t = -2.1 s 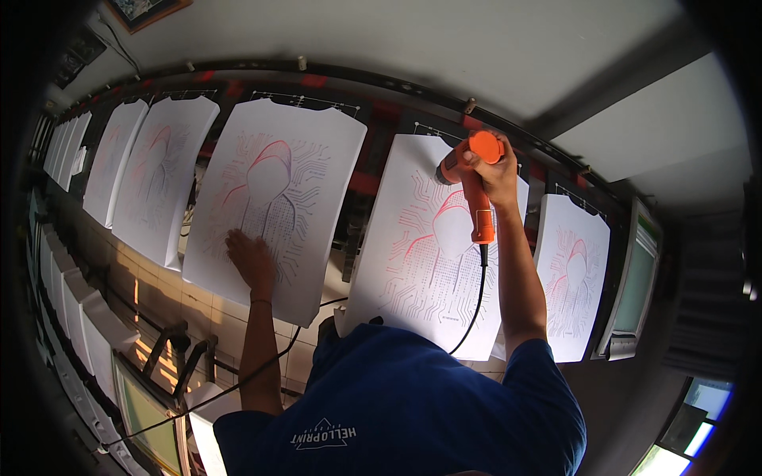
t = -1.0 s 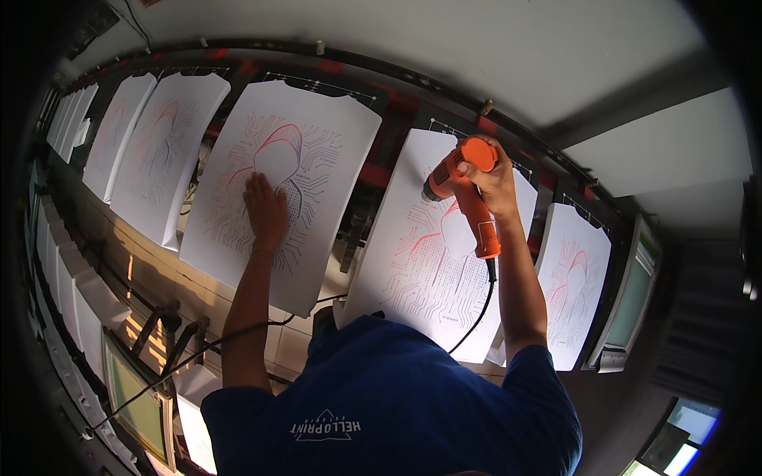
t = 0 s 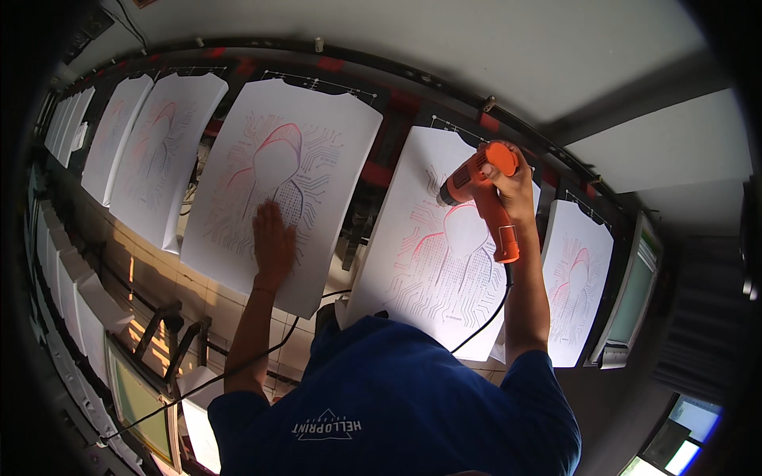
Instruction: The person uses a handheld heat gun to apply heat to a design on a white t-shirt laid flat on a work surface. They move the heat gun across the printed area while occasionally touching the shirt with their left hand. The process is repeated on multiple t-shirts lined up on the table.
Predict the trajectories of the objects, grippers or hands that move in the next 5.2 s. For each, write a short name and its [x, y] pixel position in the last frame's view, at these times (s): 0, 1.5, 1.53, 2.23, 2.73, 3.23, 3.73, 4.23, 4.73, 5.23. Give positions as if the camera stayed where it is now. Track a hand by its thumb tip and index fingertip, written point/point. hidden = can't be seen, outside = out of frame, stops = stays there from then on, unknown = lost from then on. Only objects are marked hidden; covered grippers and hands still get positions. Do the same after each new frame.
orange corded heat gun: [485, 194] [452, 227] [454, 227] [461, 240] [434, 262] [478, 252] [475, 260] [471, 272] [464, 285] [453, 298]
left hand: [291, 227]/[272, 203] [316, 250]/[295, 224] [312, 249]/[291, 225] [259, 244]/[234, 236] [261, 249]/[236, 245] [263, 247]/[237, 243] stops
right hand: [482, 167]/[490, 147] [431, 208]/[449, 173] [436, 207]/[454, 174] [451, 220]/[463, 188] [413, 246]/[424, 205] [464, 229]/[479, 198] [461, 239]/[476, 205] [456, 253]/[471, 218] [449, 268]/[464, 228] [438, 289]/[451, 245]

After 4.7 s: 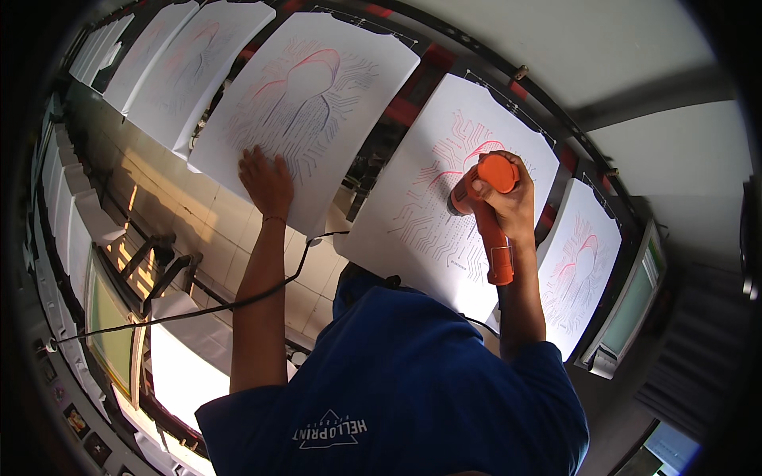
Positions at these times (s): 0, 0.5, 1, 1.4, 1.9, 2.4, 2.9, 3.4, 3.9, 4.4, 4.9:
orange corded heat gun: [482, 209] [469, 219] [461, 210] [440, 196] [435, 218] [415, 241] [452, 232] [455, 260] [475, 229] [480, 245] [487, 259]
left hand: [276, 157]/[253, 148] [278, 157]/[254, 147] [278, 157]/[254, 147] [279, 156]/[254, 147] [280, 155]/[256, 146] [280, 155]/[256, 146] [280, 155]/[256, 146] [280, 155]/[255, 146] [279, 155]/[255, 147] [278, 156]/[254, 147] [298, 164]/[276, 150]
right hand: [470, 183]/[488, 155] [457, 200]/[474, 167] [452, 184]/[467, 154] [426, 172]/[444, 139] [420, 199]/[434, 160] [396, 229]/[408, 184] [434, 212]/[456, 176] [445, 244]/[461, 203] [468, 207]/[487, 176] [471, 226]/[488, 194] [478, 238]/[499, 208]

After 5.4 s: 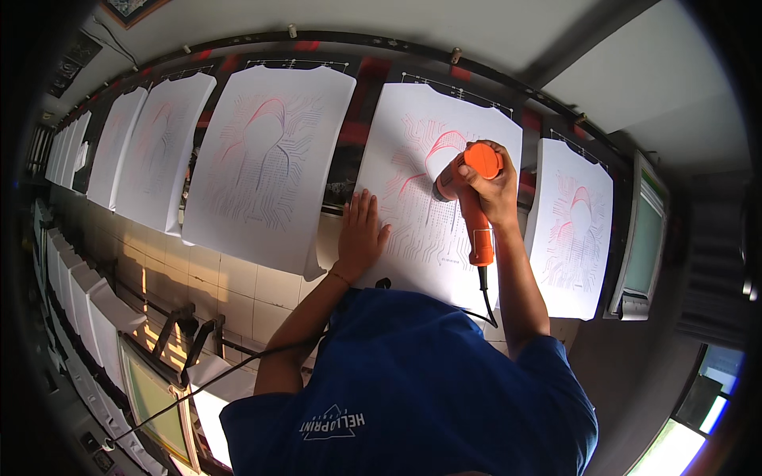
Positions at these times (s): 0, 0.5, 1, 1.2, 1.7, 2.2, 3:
orange corded heat gun: [468, 195] [478, 220] [491, 230] [491, 227] [494, 190] [506, 180] [513, 173]
left hand: [386, 225]/[371, 195] [407, 215]/[395, 185] [411, 243]/[395, 216] [416, 257]/[397, 232] unknown
right hand: [458, 172]/[476, 150] [464, 200]/[479, 170] [474, 218]/[478, 179] [475, 216]/[473, 178] [478, 175]/[481, 142] [492, 156]/[498, 133] [507, 148]/[513, 130]

